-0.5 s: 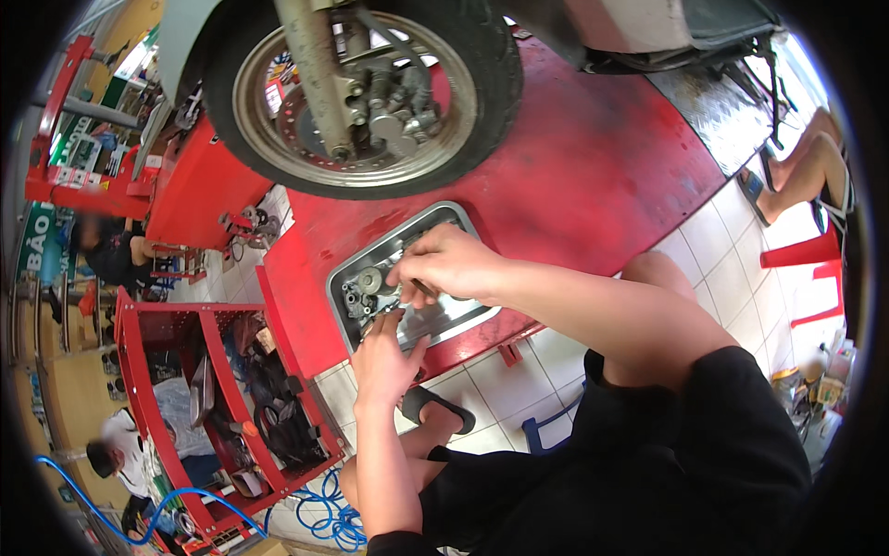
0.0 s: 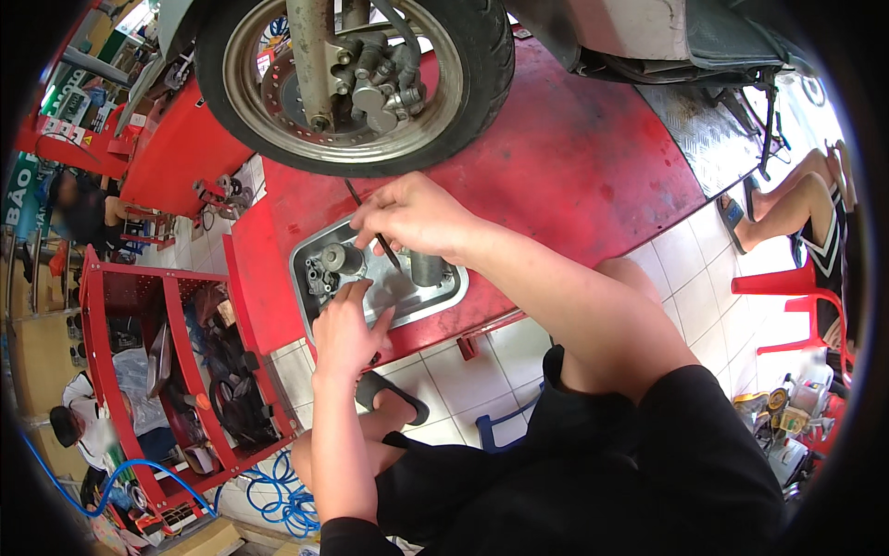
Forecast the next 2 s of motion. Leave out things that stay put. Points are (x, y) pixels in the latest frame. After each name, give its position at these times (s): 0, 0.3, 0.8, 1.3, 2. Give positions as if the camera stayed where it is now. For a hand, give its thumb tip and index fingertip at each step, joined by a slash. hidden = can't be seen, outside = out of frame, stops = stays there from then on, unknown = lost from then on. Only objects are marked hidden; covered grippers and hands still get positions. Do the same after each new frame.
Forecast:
thin black rod tool: (374, 227) (368, 222) (376, 208) (387, 224) (395, 276)
gray metal cylindrical housing: (428, 267) (428, 267) (418, 261) (408, 257) (305, 316)
left hand: (386, 312)/(365, 286) (424, 290)/(386, 259) (437, 261)/(400, 246) (429, 255)/(408, 246) (330, 308)/(311, 295)
right hand: (368, 223)/(359, 226) (360, 207)/(351, 218) (370, 197)/(369, 205) (381, 213)/(374, 215) (399, 289)/(398, 289)

